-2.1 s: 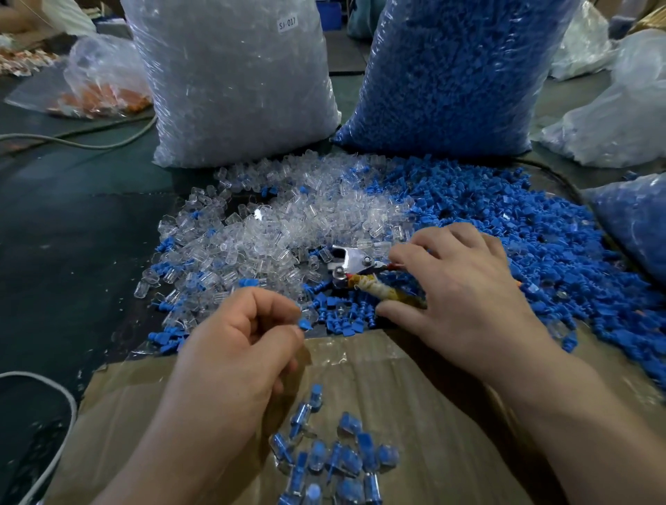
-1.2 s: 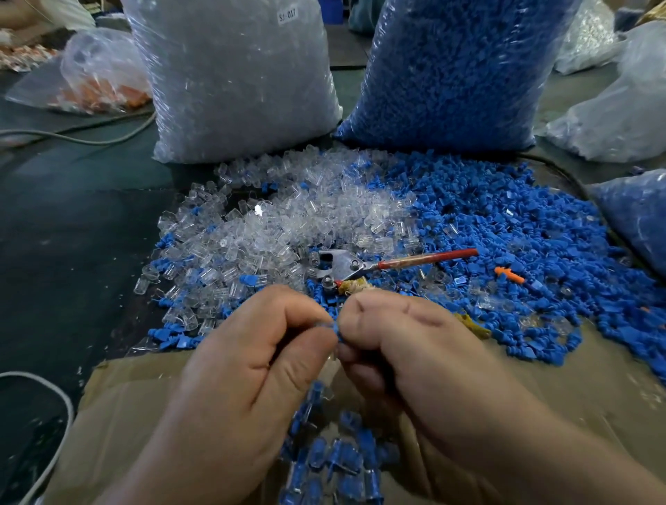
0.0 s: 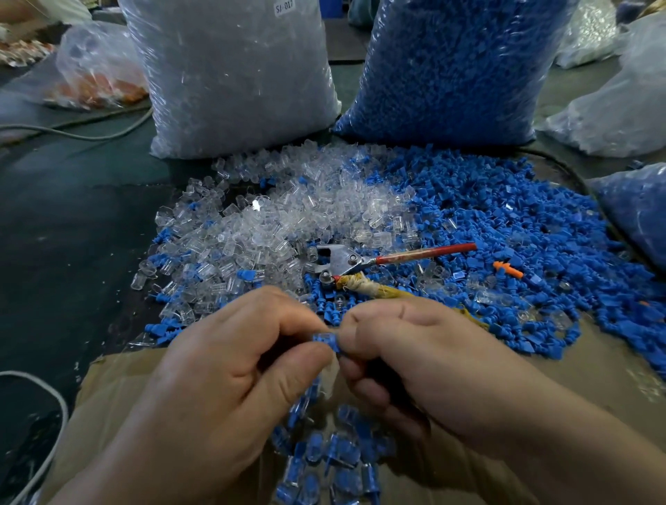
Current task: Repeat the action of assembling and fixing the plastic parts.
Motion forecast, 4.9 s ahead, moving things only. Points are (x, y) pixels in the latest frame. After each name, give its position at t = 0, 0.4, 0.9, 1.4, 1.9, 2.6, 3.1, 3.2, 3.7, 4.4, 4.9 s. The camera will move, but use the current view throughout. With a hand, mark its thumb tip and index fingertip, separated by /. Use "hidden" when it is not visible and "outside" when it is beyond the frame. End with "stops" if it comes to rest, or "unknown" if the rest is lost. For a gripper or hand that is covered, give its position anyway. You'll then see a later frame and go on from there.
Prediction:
pliers with red and yellow handles: (369, 269) (369, 269) (369, 269) (369, 269) (369, 269) (369, 269) (369, 269) (369, 269) (369, 269) (351, 262) (353, 270)
blue and clear plastic part: (326, 340) (308, 374) (311, 381) stops
blue and clear plastic part: hidden hidden hidden hidden hidden (300, 301) (289, 298) (295, 298) (317, 309) (306, 309) (289, 304)
left hand: (322, 353)/(324, 344) (326, 381)/(319, 373) (321, 324)/(308, 285) (297, 315)/(311, 296) (321, 326)/(318, 308) (310, 309)/(299, 302) (303, 319)/(286, 293) (301, 324)/(294, 288) (311, 323)/(321, 295) (303, 320)/(308, 305) (287, 323)/(286, 305)
right hand: (329, 327)/(354, 369) (328, 330)/(368, 307) (314, 313)/(333, 291) (336, 292)/(336, 289) (324, 300)/(317, 292) (331, 292)/(338, 273) (343, 294)/(336, 273) (336, 304)/(337, 287) (323, 312)/(316, 309) (356, 294)/(375, 231) (369, 296)/(381, 252)

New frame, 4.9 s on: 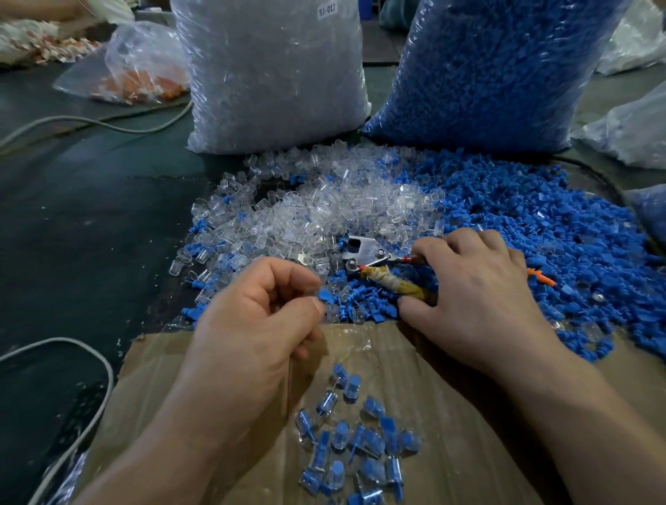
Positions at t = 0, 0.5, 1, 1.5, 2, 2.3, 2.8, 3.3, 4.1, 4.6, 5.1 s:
pliers with red and yellow handles: (385, 268) (387, 264) (426, 205) (421, 214) (397, 275) (401, 278) (415, 260) (409, 253) (424, 255) stops
blue and clear plastic part: (326, 296) (288, 209) (334, 257) (339, 261) (342, 268) (347, 267) (337, 266) (364, 282) (348, 318) (339, 340) (332, 381)
left hand: (323, 313)/(324, 296) (289, 231)/(288, 211) (330, 267)/(333, 253) (334, 270)/(337, 256) (336, 279)/(342, 261) (342, 279)/(345, 259) (333, 274)/(341, 260) (361, 283)/(368, 262) (400, 249)/(386, 283) (335, 339)/(349, 334) (363, 318)/(360, 290)
right hand: (399, 294)/(411, 252) (401, 292)/(406, 248) (422, 247)/(441, 221) (416, 265)/(432, 231) (420, 314)/(399, 257) (424, 320)/(394, 263) (421, 295)/(424, 238) (405, 267)/(418, 242) (392, 290)/(399, 315) (368, 335)/(415, 318) (348, 314)/(360, 294)

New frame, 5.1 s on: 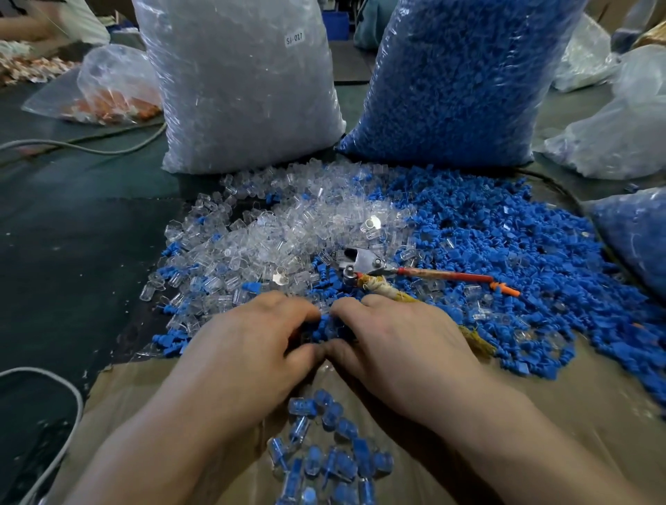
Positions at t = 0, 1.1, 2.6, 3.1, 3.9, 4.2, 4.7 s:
pliers with red and yellow handles: (391, 278) (391, 278) (391, 278) (380, 276) (354, 291) (356, 297) (359, 294)
blue and clear plastic part: hidden (318, 305) (335, 307) (319, 307) (294, 282) (298, 289) (301, 284)
left hand: (331, 340)/(329, 310) (327, 303)/(319, 306) (330, 314)/(336, 297) (310, 316)/(316, 301) (288, 287)/(297, 274) (292, 291)/(304, 278) (294, 288)/(305, 275)
right hand: (315, 337)/(329, 314) (318, 330)/(311, 284) (338, 314)/(336, 318) (369, 313)/(380, 250) (375, 324)/(367, 274) (376, 332)/(359, 280) (372, 335)/(362, 297)

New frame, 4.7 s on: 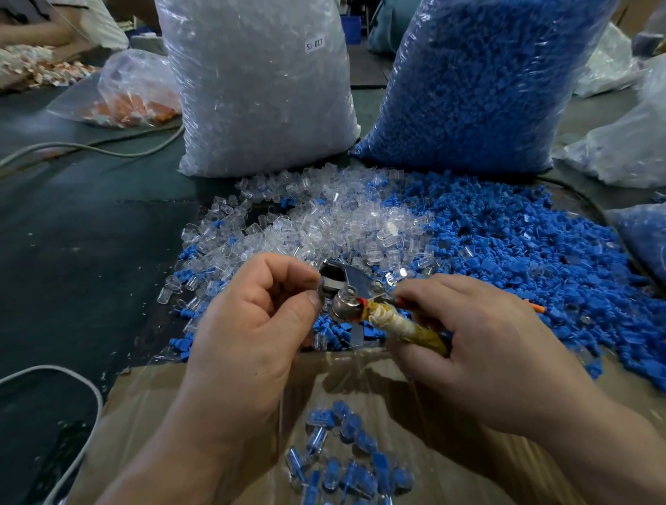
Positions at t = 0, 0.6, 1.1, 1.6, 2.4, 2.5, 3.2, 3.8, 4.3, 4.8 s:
pliers with red and yellow handles: (383, 308) (380, 307) (394, 299) (394, 299) (394, 299) (394, 299) (394, 299) (394, 299) (385, 294) (383, 295)
blue and clear plastic part: (322, 295) (353, 320) (357, 327) (316, 393) (313, 401) stops
left hand: (314, 298)/(327, 286) (348, 318)/(357, 302) (358, 299)/(347, 338) (319, 364)/(327, 366) (329, 334)/(334, 321) (328, 328)/(335, 321) (336, 320)/(336, 315) (350, 339)/(352, 318) (335, 330)/(340, 315) (329, 324)/(329, 301)
right hand: (395, 349)/(383, 309) (370, 323)/(379, 306) (362, 326)/(373, 346) (364, 355)/(402, 373) (349, 335)/(354, 335) (350, 329)/(357, 330) (361, 318)/(354, 307) (358, 323)/(345, 309) (388, 319)/(401, 259) (395, 322)/(402, 282)

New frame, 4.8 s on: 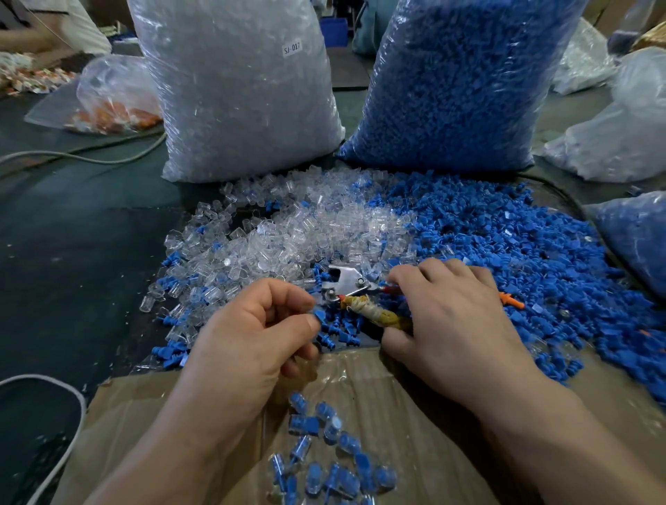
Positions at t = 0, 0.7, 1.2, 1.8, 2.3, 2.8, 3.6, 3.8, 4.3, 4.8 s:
pliers with red and yellow handles: (366, 297) (357, 312) (361, 312) (373, 318) (371, 318) (365, 318) (370, 312) (373, 306) (370, 292) (370, 292)
blue and clear plastic part: (317, 314) (298, 302) (298, 299) (306, 297) (306, 294) (295, 293) (288, 296) (317, 328) (342, 327) (331, 354)
left hand: (313, 328)/(312, 305) (299, 314)/(301, 296) (302, 312)/(303, 291) (298, 316)/(304, 293) (299, 316)/(304, 292) (295, 313)/(296, 293) (288, 303)/(287, 295) (313, 338)/(318, 337) (340, 322)/(344, 318) (337, 295)/(332, 340)
right hand: (379, 324)/(386, 283) (376, 351)/(362, 297) (374, 349)/(374, 320) (378, 354)/(363, 309) (375, 355)/(366, 302) (369, 356)/(362, 321) (372, 344)/(376, 315) (371, 336)/(386, 280) (348, 338)/(357, 335) (334, 326)/(352, 352)

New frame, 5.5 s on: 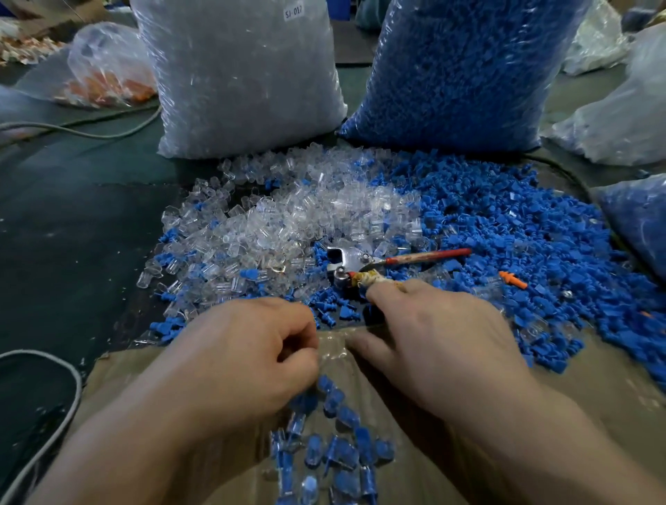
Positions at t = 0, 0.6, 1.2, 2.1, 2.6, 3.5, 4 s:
blue and clear plastic part: (315, 359) (284, 381) (284, 381) (284, 381) (284, 381) hidden hidden
clear plastic cap: hidden hidden hidden hidden (306, 284) (326, 352) (319, 305)
left hand: (319, 348)/(310, 353) (286, 315)/(210, 266) (320, 319)/(325, 290) (319, 309)/(322, 303) (291, 285)/(310, 286) (322, 348)/(343, 346) (315, 325)/(317, 299)
right hand: (334, 327)/(363, 298) (317, 338)/(346, 287) (320, 314)/(336, 296) (321, 314)/(325, 303) (342, 307)/(349, 312) (360, 302)/(362, 300) (356, 286)/(350, 283)

